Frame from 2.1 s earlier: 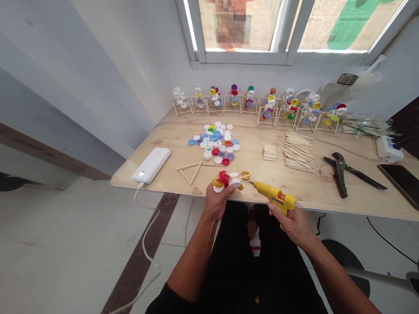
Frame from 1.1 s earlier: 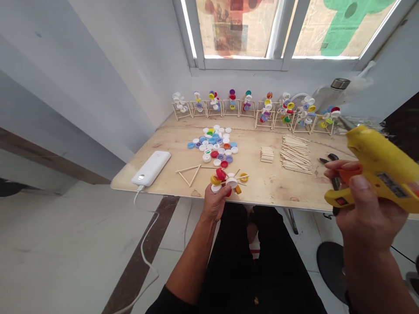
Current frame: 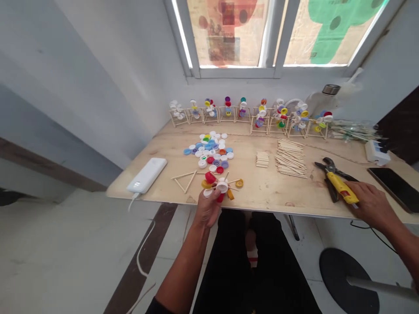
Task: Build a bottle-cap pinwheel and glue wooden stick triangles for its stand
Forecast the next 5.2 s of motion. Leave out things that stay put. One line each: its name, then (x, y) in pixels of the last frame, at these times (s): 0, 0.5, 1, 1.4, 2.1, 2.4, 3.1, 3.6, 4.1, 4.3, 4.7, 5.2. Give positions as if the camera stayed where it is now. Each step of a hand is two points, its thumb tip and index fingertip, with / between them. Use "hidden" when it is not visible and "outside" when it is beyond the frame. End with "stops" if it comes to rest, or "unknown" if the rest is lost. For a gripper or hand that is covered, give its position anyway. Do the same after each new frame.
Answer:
bottle-cap pinwheel with stick spokes: (221, 187) (221, 190) (225, 199) (223, 194) (215, 185) (223, 186) (226, 186) stops
yellow bottle cap: (240, 183) (240, 183) (240, 183) (240, 183) (239, 183) (251, 181) (251, 189) (248, 187) (244, 187) stops
left hand: (220, 191)/(218, 184) (219, 194)/(219, 187) (226, 204)/(226, 194) (223, 202)/(225, 193) (215, 187)/(214, 181) (224, 188)/(223, 183) (226, 188)/(224, 185) (225, 188)/(224, 183) (226, 189)/(224, 183) stops
right hand: (345, 197)/(340, 186) (320, 198)/(318, 182) (229, 202)/(229, 193) (225, 198)/(228, 193) (237, 187)/(236, 179) (248, 184)/(247, 179) (250, 193)/(247, 186) (247, 190)/(245, 183) (243, 190)/(241, 182) (242, 190)/(240, 183) (242, 191)/(240, 186) (242, 192)/(241, 187)

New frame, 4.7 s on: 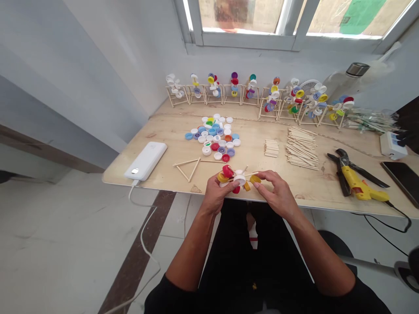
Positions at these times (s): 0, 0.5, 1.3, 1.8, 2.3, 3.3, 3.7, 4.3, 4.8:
bottle-cap pinwheel with stick spokes: (239, 179) (239, 180) (242, 185) (243, 188) (237, 182) (217, 176) (217, 175) (225, 174) (237, 177)
yellow bottle cap: (255, 180) (255, 181) (258, 190) (255, 192) (251, 194) (234, 181) (235, 181) (241, 179) (252, 182)
red bottle cap: (226, 158) (226, 158) (226, 158) (226, 158) (226, 158) (234, 161) (247, 172) stops
lavender-blue bottle cap: (231, 153) (231, 153) (231, 153) (231, 153) (231, 153) (238, 154) (250, 164) (251, 167) (272, 180)
left hand: (240, 183)/(236, 176) (240, 184)/(237, 177) (243, 190)/(241, 180) (248, 197)/(246, 183) (239, 188)/(239, 178) (213, 179)/(213, 172) (215, 178)/(214, 171) (224, 177)/(220, 170) (237, 180)/(232, 173)
right hand: (255, 184)/(252, 178) (255, 185)/(253, 179) (262, 183)/(258, 175) (249, 191)/(247, 179) (244, 184)/(242, 167) (242, 163)/(235, 163) (260, 172)/(250, 172) (256, 171)/(249, 166) (272, 185)/(270, 175)

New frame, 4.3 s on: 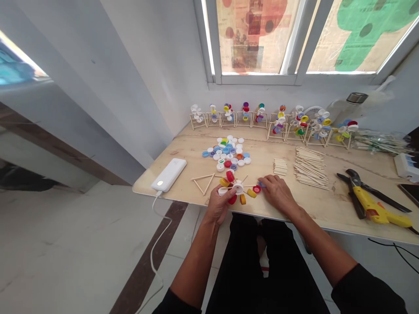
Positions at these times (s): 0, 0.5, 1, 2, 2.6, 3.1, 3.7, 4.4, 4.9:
bottle-cap pinwheel with stick spokes: (237, 188) (248, 191) (251, 194) (252, 197) (252, 197) (251, 196) (251, 197) (249, 196) (243, 194)
yellow bottle cap: (251, 193) (262, 197) (264, 200) (260, 206) (259, 206) (258, 207) (257, 207) (254, 207) (252, 206)
lavender-blue bottle cap: (261, 183) (280, 196) (275, 193) (266, 197) (265, 197) (264, 198) (264, 198) (262, 199) (276, 195)
left hand: (237, 190)/(233, 184) (248, 193)/(243, 187) (253, 198)/(248, 190) (253, 199)/(249, 191) (252, 197)/(249, 191) (251, 197)/(248, 191) (251, 197)/(248, 189) (249, 198)/(247, 190) (243, 194)/(241, 190)
right hand: (265, 187)/(258, 182) (281, 200)/(279, 192) (275, 199)/(271, 189) (266, 203)/(262, 194) (266, 203)/(261, 194) (265, 204)/(261, 195) (263, 205)/(261, 198) (261, 204)/(259, 197) (275, 199)/(274, 191)

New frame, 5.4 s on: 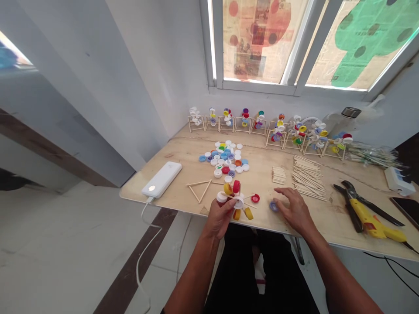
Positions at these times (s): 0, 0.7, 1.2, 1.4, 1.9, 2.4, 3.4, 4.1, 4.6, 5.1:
yellow hot glue gun: (372, 222) (372, 222) (372, 222) (372, 222) (372, 222) (372, 222) (372, 222) (372, 222) (364, 216) (353, 213)
bottle-cap pinwheel with stick spokes: (238, 201) (234, 200) (234, 199) (233, 199) (231, 198) (243, 200) (252, 203) stops
yellow bottle cap: (248, 213) (243, 211) (244, 211) (244, 211) (243, 208) (255, 209) (265, 212) stops
red bottle cap: (255, 198) (255, 198) (255, 198) (255, 198) (253, 179) stops
orange bottle cap: (238, 163) (239, 162) (245, 164) (259, 191) (257, 185) (267, 195) stops
left hand: (236, 201)/(234, 196) (233, 199)/(234, 193) (233, 199)/(233, 194) (232, 199)/(230, 195) (230, 197)/(228, 194) (243, 199)/(239, 193) (255, 202)/(249, 198) stops
right hand: (275, 199)/(273, 192) (235, 163)/(237, 165) (247, 165)/(246, 168) (261, 193)/(261, 196) (261, 187)/(259, 192) (272, 198)/(270, 201) (320, 221)/(312, 218) (321, 223)/(313, 219) (376, 233)/(368, 220) (376, 234)/(365, 214)

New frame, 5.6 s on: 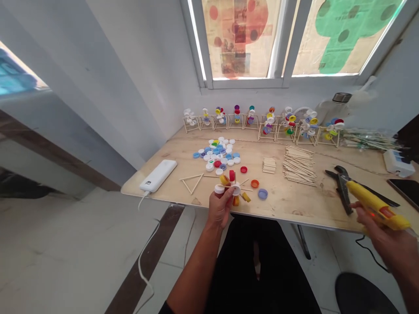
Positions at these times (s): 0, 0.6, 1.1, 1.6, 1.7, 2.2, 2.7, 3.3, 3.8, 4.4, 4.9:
yellow hot glue gun: (376, 206) (280, 212) (273, 211) (271, 211) (271, 211) (270, 211) (270, 210) (271, 211) (275, 210) (278, 209) (316, 211)
right hand: (348, 212)/(346, 203) (270, 218)/(269, 216) (265, 216)/(267, 219) (264, 215)/(267, 222) (264, 215)/(268, 222) (263, 215)/(268, 224) (263, 215)/(267, 223) (264, 216)/(270, 225) (267, 215)/(274, 226) (269, 215)/(273, 222) (299, 217)/(299, 217)

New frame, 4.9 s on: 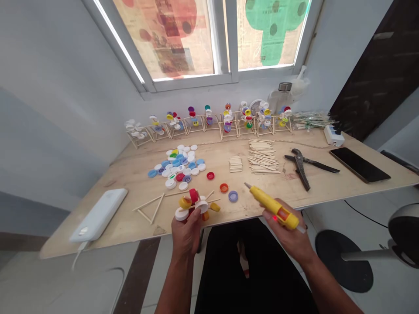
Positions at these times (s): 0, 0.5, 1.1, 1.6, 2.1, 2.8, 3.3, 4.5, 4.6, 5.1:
yellow hot glue gun: (275, 208) (326, 173) (310, 172) (303, 178) stops
lavender-blue bottle cap: (233, 196) (233, 196) (233, 196) (233, 196) (233, 196) (233, 196) (233, 196) (224, 198) (222, 198) (219, 198)
right hand: (266, 214)/(266, 214) (321, 178)/(323, 173) (314, 180)/(311, 171) (325, 173)/(320, 158) (235, 202)/(231, 189) (278, 199)/(273, 194) unknown

